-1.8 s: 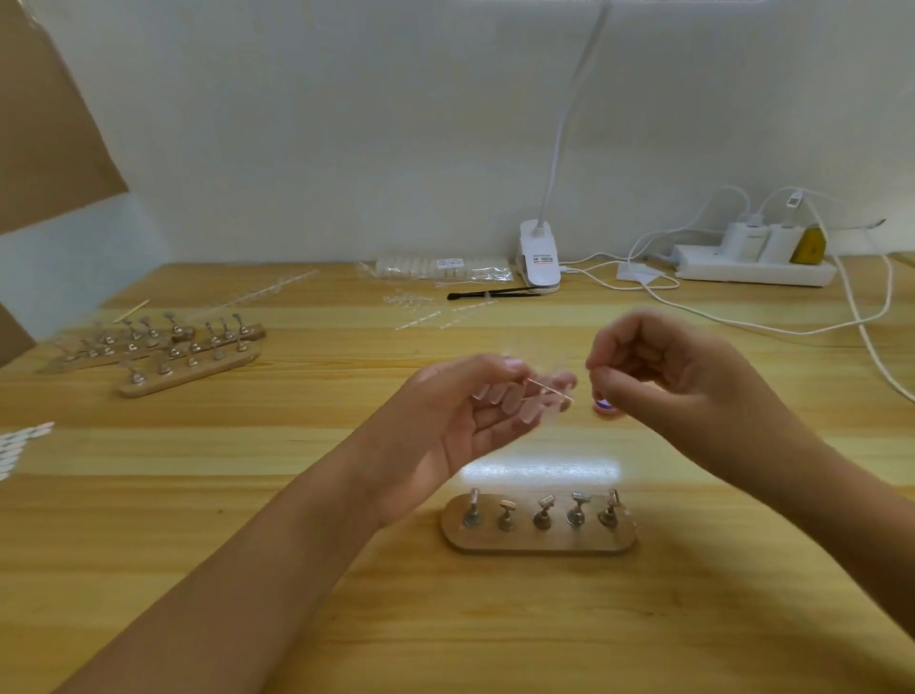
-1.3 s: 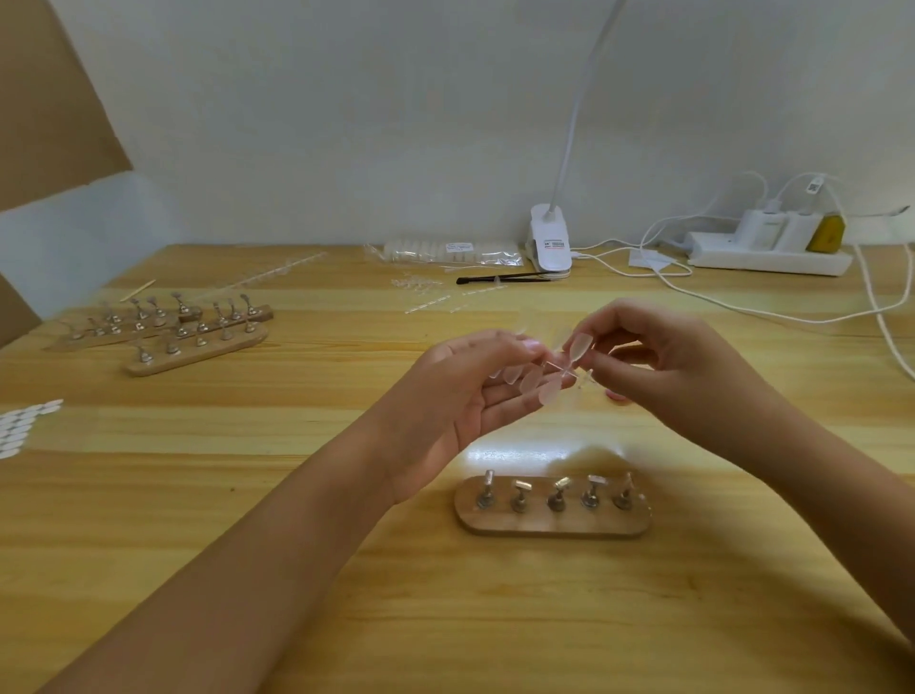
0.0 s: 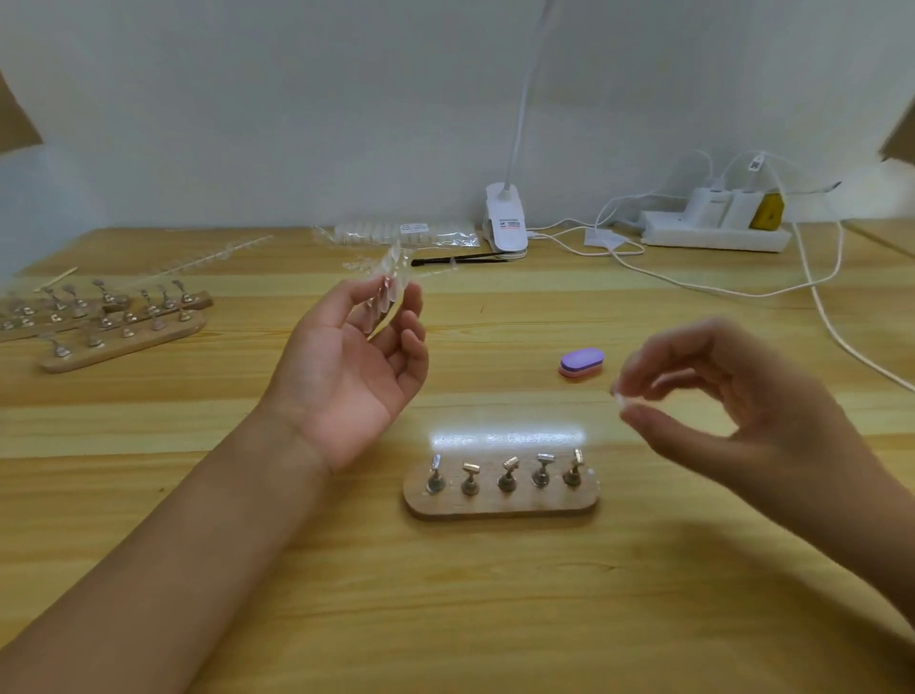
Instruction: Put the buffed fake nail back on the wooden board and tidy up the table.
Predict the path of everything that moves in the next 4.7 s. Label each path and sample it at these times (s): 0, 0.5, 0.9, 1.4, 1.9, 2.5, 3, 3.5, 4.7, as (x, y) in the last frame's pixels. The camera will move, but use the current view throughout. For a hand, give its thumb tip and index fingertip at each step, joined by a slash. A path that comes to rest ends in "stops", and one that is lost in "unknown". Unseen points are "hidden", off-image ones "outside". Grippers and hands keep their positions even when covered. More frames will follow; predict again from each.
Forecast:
clear plastic strip of fake nails: (386, 286) (392, 293) (393, 294) (389, 292) (389, 296) (457, 309) (521, 356) (512, 367) (501, 344)
clear fake nail: (620, 401) (478, 445) (446, 456) (434, 458) stops
left hand: (392, 283)/(404, 290) (401, 293)/(413, 300) (400, 294)/(409, 302) (396, 292)/(405, 300) (397, 295)/(407, 304) (447, 308)/(455, 308) (506, 348)/(508, 357) (513, 365)/(507, 377) (503, 333)/(510, 346)
right hand: (623, 409)/(637, 373) (485, 457)/(456, 388) (437, 471)/(443, 448) (434, 476)/(436, 450) (434, 460)/(449, 466) (557, 350)/(550, 323) (550, 359)/(545, 337) (547, 372)/(551, 362) (573, 345)/(564, 332)

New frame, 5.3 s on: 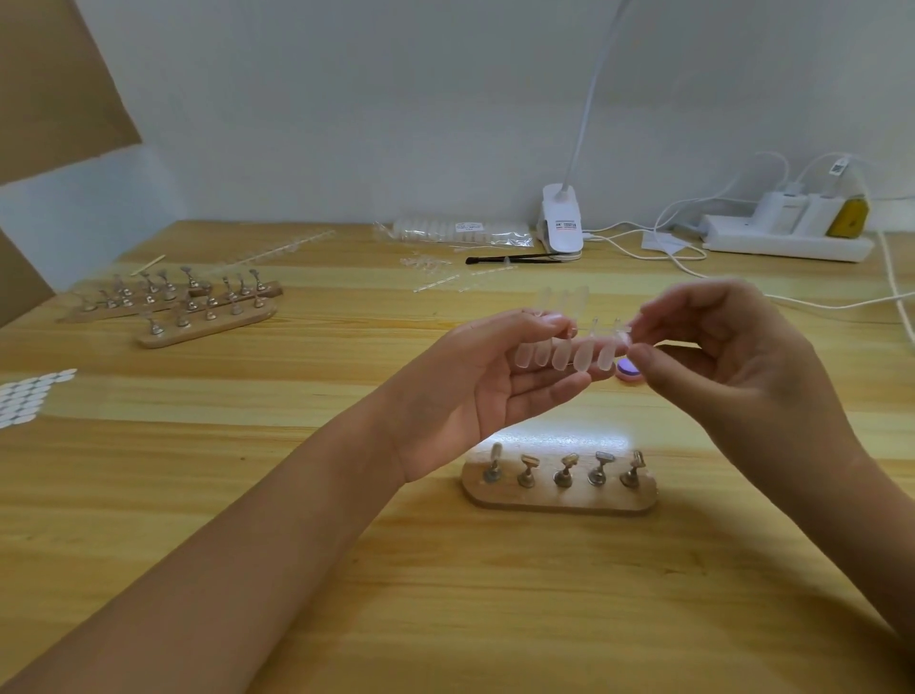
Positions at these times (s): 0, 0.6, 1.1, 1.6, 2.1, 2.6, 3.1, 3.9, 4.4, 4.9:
clear plastic strip of fake nails: (566, 341) (450, 284) (447, 287) (446, 284) (454, 282) (592, 357) (582, 381) (578, 346) (579, 353) (562, 355)
clear fake nail: (625, 332) (530, 452) (530, 459) stops
left hand: (571, 327)/(590, 335) (458, 284)/(463, 295) (457, 284)/(462, 294) (455, 282)/(462, 294) (462, 280)/(465, 291) (590, 352)/(584, 363) (594, 374)/(587, 385) (574, 329)/(579, 342) (580, 337)/(590, 348) (566, 333)/(575, 347)
right hand: (638, 357)/(646, 313) (537, 467)/(513, 415) (541, 468)/(499, 411) (540, 473)/(502, 425) (537, 472)/(536, 473) (631, 338)/(627, 294) (604, 378)/(610, 372) (618, 355)/(624, 339) (630, 358)/(626, 343) (608, 373)/(623, 361)

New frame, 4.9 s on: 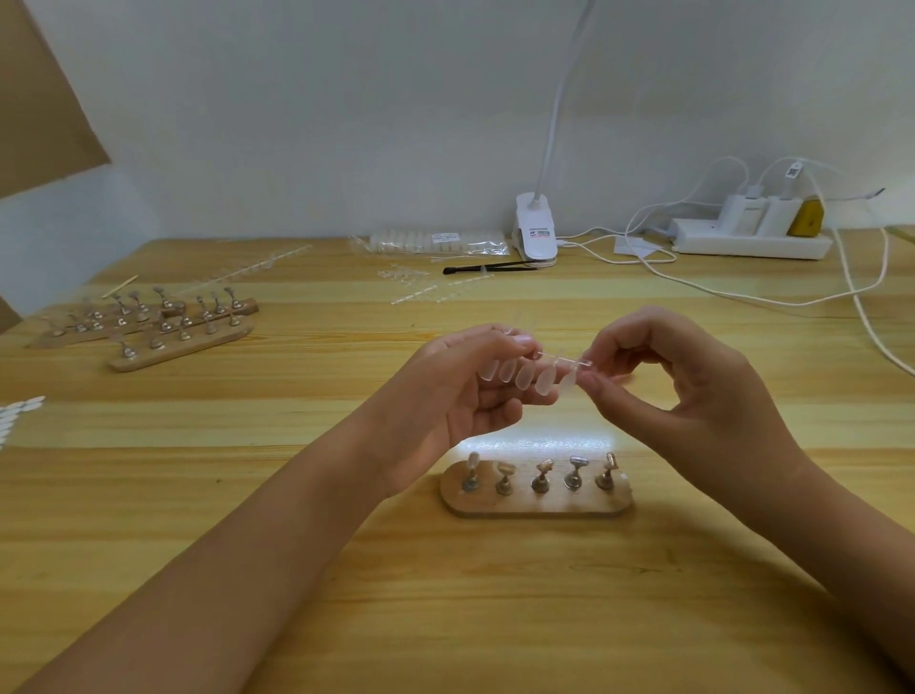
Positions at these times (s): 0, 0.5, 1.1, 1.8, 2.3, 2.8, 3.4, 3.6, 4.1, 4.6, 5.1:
clear plastic strip of fake nails: (530, 363) (499, 347) (442, 310) (445, 314) (547, 357) (571, 407) (587, 401) (570, 382) (554, 359) (548, 351) (510, 327)
clear fake nail: hidden (588, 359) (546, 462) stops
left hand: (533, 342)/(542, 355) (512, 330)/(506, 335) (453, 309)/(457, 317) (456, 307)/(461, 320) (535, 354)/(549, 347) (572, 398)/(575, 399) (578, 398)/(585, 391) (564, 373)/(574, 379) (540, 345)/(564, 350) (539, 339)/(557, 349) (512, 318)/(528, 343)
right hand: (575, 379)/(590, 366) (603, 382)/(591, 361) (552, 469)/(541, 456) (545, 474)/(543, 468) (615, 351)/(623, 367) (581, 377)/(579, 361) (591, 369)/(575, 354) (606, 348)/(601, 333) (588, 374)/(584, 361) (588, 376)/(590, 357) (593, 459)/(592, 447)

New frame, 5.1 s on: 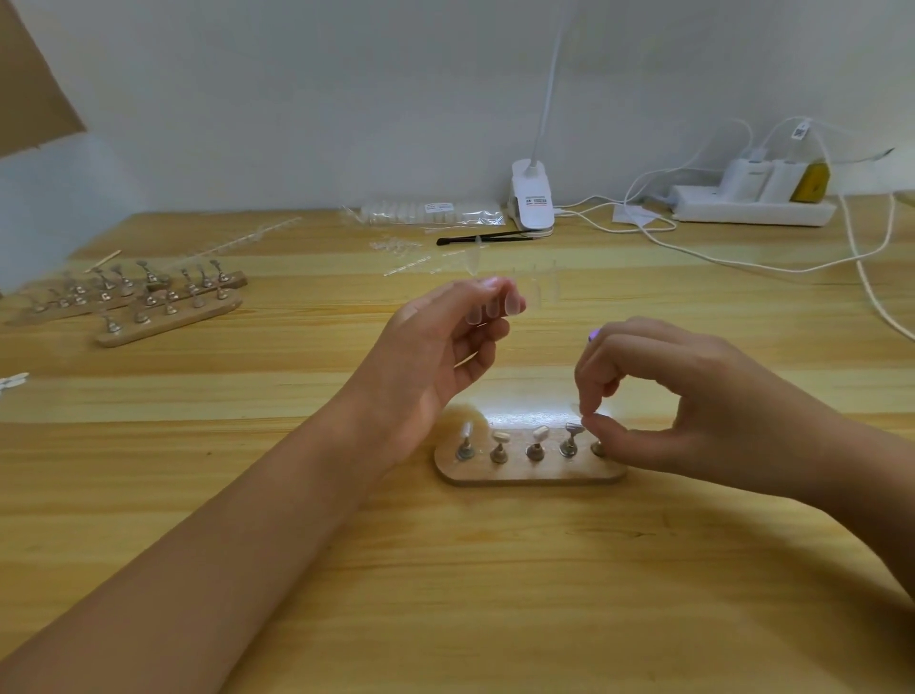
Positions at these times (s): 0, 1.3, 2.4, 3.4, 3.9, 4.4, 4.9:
clear plastic strip of fake nails: (503, 291) (544, 328) hidden hidden (437, 328) stops
clear fake nail: hidden hidden (574, 355) (608, 306) (579, 333) (575, 339) (607, 353)
left hand: (506, 283)/(522, 307) (537, 324)/(550, 325) (574, 379)/(568, 380) (554, 317)/(556, 309) (582, 345)/(580, 352) (578, 345)/(571, 354) (617, 452)/(585, 414)
right hand: (589, 426)/(589, 414) (613, 324)/(608, 316) (584, 359)/(569, 351) (612, 318)/(614, 305) (596, 344)/(589, 331) (570, 362)/(570, 327) (616, 369)/(598, 341)

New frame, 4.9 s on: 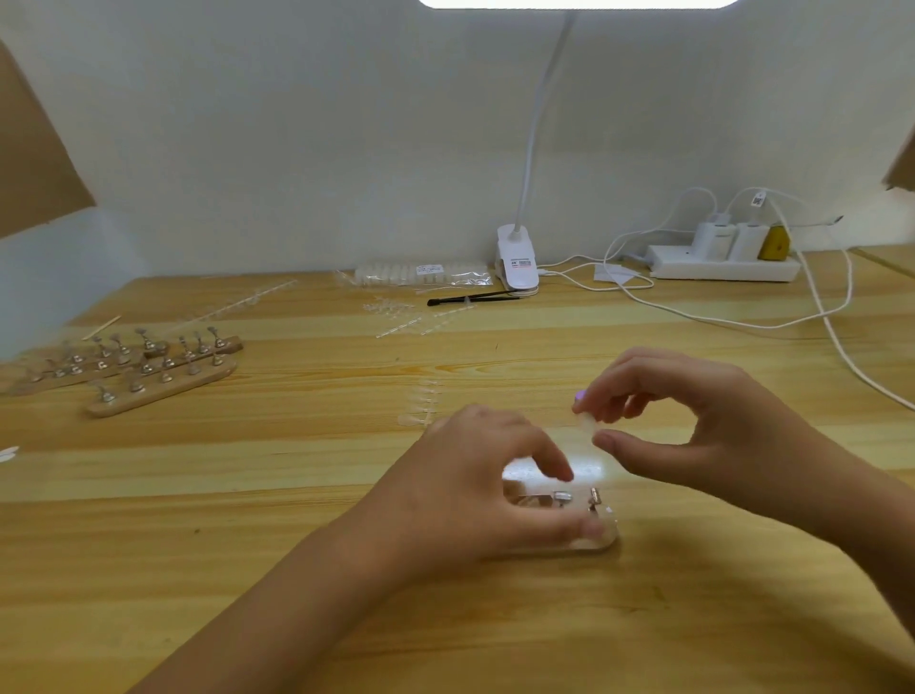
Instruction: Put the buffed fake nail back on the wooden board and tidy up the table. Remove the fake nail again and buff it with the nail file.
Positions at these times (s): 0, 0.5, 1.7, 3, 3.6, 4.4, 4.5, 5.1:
oval wooden board with metal pegs: (526, 524) (525, 526) (530, 524) (588, 531) (595, 519) (584, 559) stops
pink and purple nail buffer: (589, 398) (589, 398) (589, 398) (589, 398) (600, 401) (602, 414) (609, 384) (580, 397)
small metal nail stand: hidden hidden hidden (520, 497) (530, 477) (522, 415) (530, 412) (541, 392)
clear fake nail: hidden hidden hidden (523, 477) (533, 462) (526, 403) (533, 400) (538, 377)
clear fake nail: hidden hidden hidden (596, 505) (601, 495) (581, 526) stops
clear fake nail: (562, 497) (561, 495) (562, 496) (635, 512) (640, 507) (614, 557) stops
clear fake nail: (588, 424) (596, 491) (596, 487) (674, 523) (678, 525) (644, 595) stops
left hand: (603, 524)/(572, 481) (595, 541)/(571, 490) (594, 541)/(572, 486) (566, 547)/(591, 457) (533, 480)/(534, 468) (535, 425)/(522, 427) (544, 424)/(536, 415) (532, 378)/(553, 383)
right hand: (597, 440)/(579, 412) (603, 513)/(592, 490) (584, 483)/(614, 488) (607, 407)/(589, 370) (587, 425)/(568, 385) (613, 394)/(563, 385) (618, 380)/(576, 366) (575, 418)/(560, 372)

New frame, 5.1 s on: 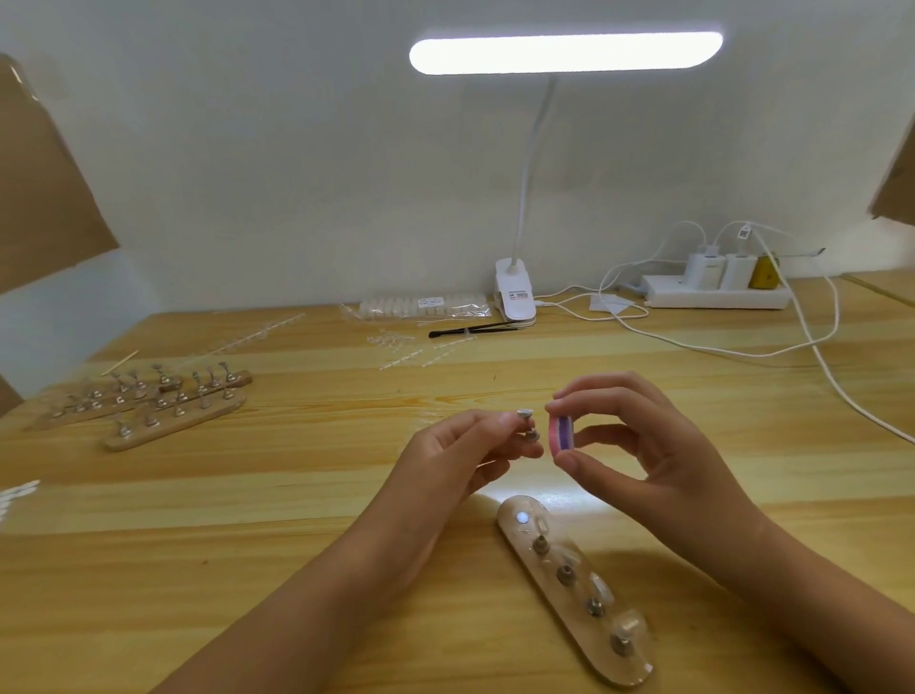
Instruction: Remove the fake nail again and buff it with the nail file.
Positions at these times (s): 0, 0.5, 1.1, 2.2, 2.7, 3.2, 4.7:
pink and purple nail buffer: (560, 435) (540, 464) (551, 450) (548, 425) (560, 413) (551, 423) (536, 452)
left hand: (520, 414)/(542, 417) (519, 436)/(546, 422) (536, 452)/(553, 441) (525, 429)/(543, 405) (527, 428)/(528, 417) (526, 426)/(521, 413) (531, 437)/(524, 420)
right hand: (561, 452)/(547, 407) (537, 495)/(532, 413) (549, 482)/(549, 405) (543, 462)/(552, 372) (561, 457)/(564, 381) (551, 456)/(553, 394) (550, 450)/(532, 404)

